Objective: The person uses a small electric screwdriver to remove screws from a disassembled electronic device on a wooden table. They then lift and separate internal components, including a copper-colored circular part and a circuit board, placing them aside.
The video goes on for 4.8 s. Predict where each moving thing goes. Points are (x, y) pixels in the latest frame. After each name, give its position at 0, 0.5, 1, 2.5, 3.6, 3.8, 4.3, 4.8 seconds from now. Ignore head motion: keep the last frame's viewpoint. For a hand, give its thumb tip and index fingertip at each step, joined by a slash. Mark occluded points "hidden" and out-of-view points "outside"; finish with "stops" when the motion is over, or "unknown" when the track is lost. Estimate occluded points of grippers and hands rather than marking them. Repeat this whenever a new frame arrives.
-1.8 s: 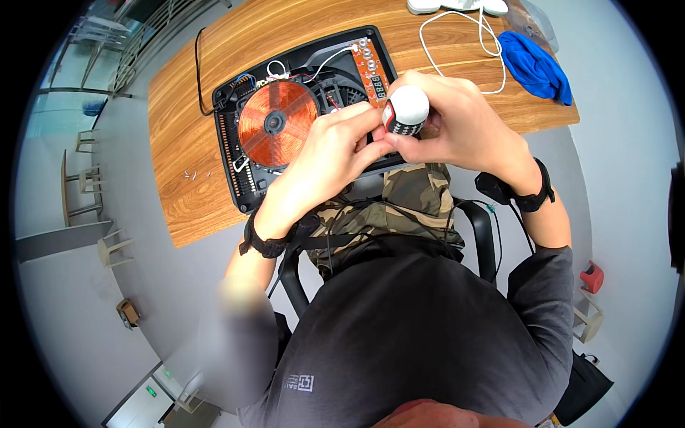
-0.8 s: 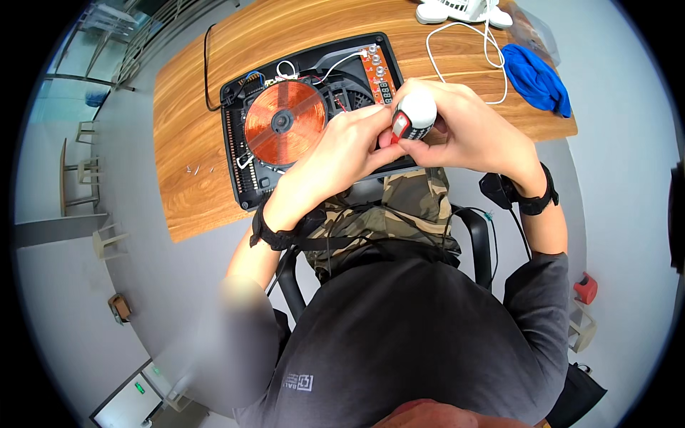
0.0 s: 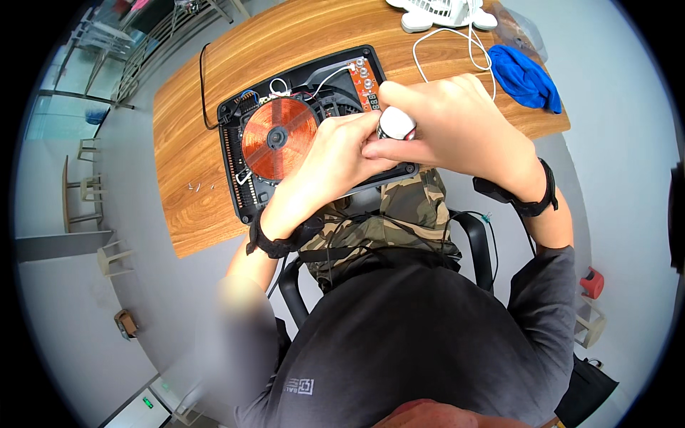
red, black and white screwdriver: (395, 126) (390, 125) (396, 123) (397, 121) (400, 129) (399, 126) (399, 117) (411, 115)
left hand: (395, 156)/(383, 136) (394, 153)/(382, 134) (397, 148)/(386, 126) (397, 147)/(382, 128) (390, 151)/(382, 133) (395, 150)/(379, 137) (395, 141)/(386, 125) (404, 140)/(387, 129)
right hand: (390, 144)/(402, 116) (377, 143)/(398, 111) (387, 138)/(399, 111) (385, 137)/(398, 104) (395, 141)/(401, 111) (395, 139)/(406, 105) (389, 139)/(396, 105) (402, 131)/(403, 100)

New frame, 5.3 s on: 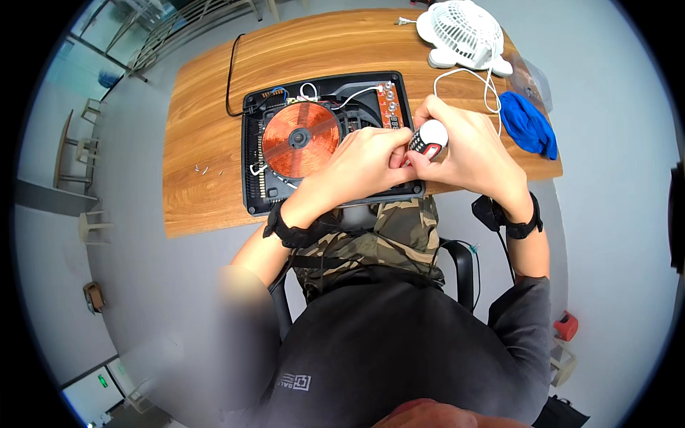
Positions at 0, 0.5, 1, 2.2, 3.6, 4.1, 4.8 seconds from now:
red, black and white screwdriver: (426, 142) (410, 142) (411, 142) (425, 134) (388, 132) (452, 139) (439, 147)
left hand: (411, 169)/(398, 155) (401, 173)/(392, 154) (401, 171)/(392, 156) (391, 181)/(389, 173) (213, 202)/(210, 199) (338, 172)/(338, 158) (422, 171)/(416, 159)
right hand: (417, 154)/(425, 125) (401, 159)/(415, 127) (399, 161)/(418, 127) (410, 145)/(427, 128) (376, 136)/(393, 123) (434, 140)/(459, 134) (421, 157)/(440, 142)

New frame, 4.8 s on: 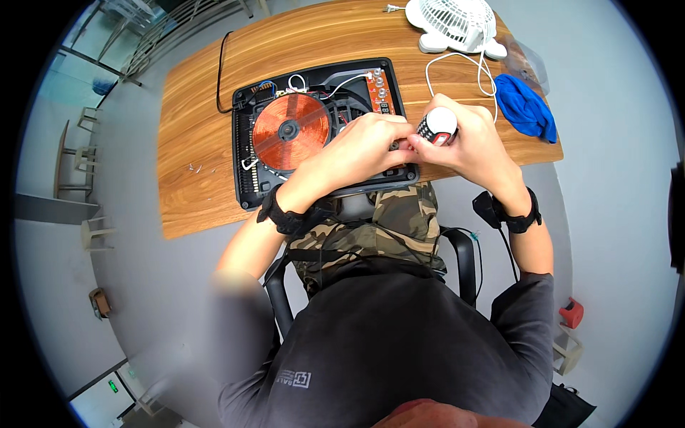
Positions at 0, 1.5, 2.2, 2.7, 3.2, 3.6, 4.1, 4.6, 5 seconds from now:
red, black and white screwdriver: (431, 131) (440, 124) (445, 126) (443, 124) (438, 128) (431, 130) (445, 141) (443, 130) (444, 130)
left hand: (414, 157)/(409, 145) (435, 151)/(413, 140) (431, 149)/(417, 135) (436, 145)/(421, 130) (426, 155)/(412, 142) (420, 152)/(406, 141) (441, 159)/(424, 143) (437, 149)/(423, 137) (438, 153)/(429, 132)
right hand: (412, 141)/(432, 126) (431, 136)/(444, 111) (427, 136)/(450, 116) (427, 136)/(448, 113) (425, 144)/(444, 119) (428, 146)/(447, 122) (446, 149)/(448, 121) (440, 137)/(450, 114) (444, 143)/(447, 106)

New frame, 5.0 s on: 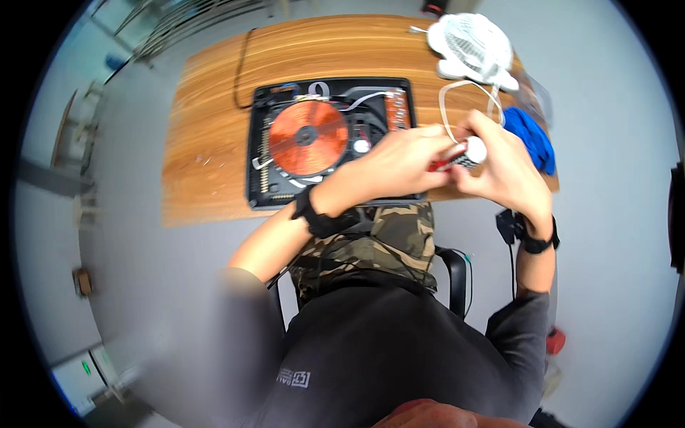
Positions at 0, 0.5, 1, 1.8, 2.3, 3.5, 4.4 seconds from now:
red, black and white screwdriver: (458, 156) (443, 158) (440, 162) (445, 143) (442, 143) (455, 150) (450, 122)
left hand: (450, 176)/(443, 156) (435, 176)/(429, 159) (429, 179)/(414, 166) (428, 168)/(421, 156) (432, 173)/(416, 157) (413, 181)/(414, 173) (225, 173)/(221, 176)
right hand: (458, 168)/(465, 135) (438, 170)/(458, 144) (441, 169)/(450, 148) (434, 158)/(454, 126) (438, 156)/(454, 125) (448, 145)/(464, 135) (449, 107)/(459, 102)

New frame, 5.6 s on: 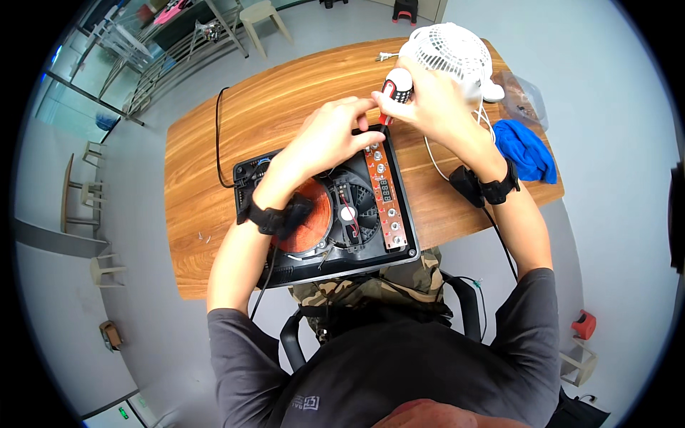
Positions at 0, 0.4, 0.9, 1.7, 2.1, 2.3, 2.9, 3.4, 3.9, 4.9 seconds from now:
left hand: (380, 135)/(372, 116) (388, 126)/(381, 117) (388, 123)/(380, 115) (390, 124)/(377, 115) (392, 121)/(371, 116) (390, 125)/(375, 115) (389, 122)/(374, 108) (390, 126)/(380, 111) (388, 126)/(375, 116) (396, 114)/(379, 99)

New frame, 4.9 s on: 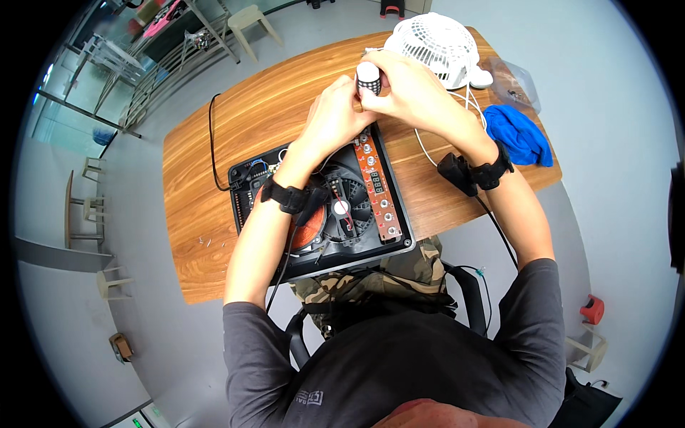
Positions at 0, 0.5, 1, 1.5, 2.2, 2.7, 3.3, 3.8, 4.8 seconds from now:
red, black and white screwdriver: (368, 86) (370, 89) (378, 91) (376, 83) (369, 86) (368, 91) (362, 88) (367, 88) (388, 82)
left hand: (383, 107)/(365, 94) (379, 109)/(368, 95) (374, 115)/(369, 98) (381, 112)/(370, 97) (377, 113)/(364, 100) (377, 118)/(362, 103) (368, 115)/(356, 102) (369, 117)/(358, 102) (365, 133)/(364, 123)
right hand: (361, 91)/(370, 68) (360, 99)/(373, 75) (364, 104)/(375, 81) (364, 88)/(377, 59) (358, 99)/(371, 78) (357, 99)/(374, 82) (354, 95)/(372, 80) (356, 97)/(362, 86) (375, 90)/(383, 77)

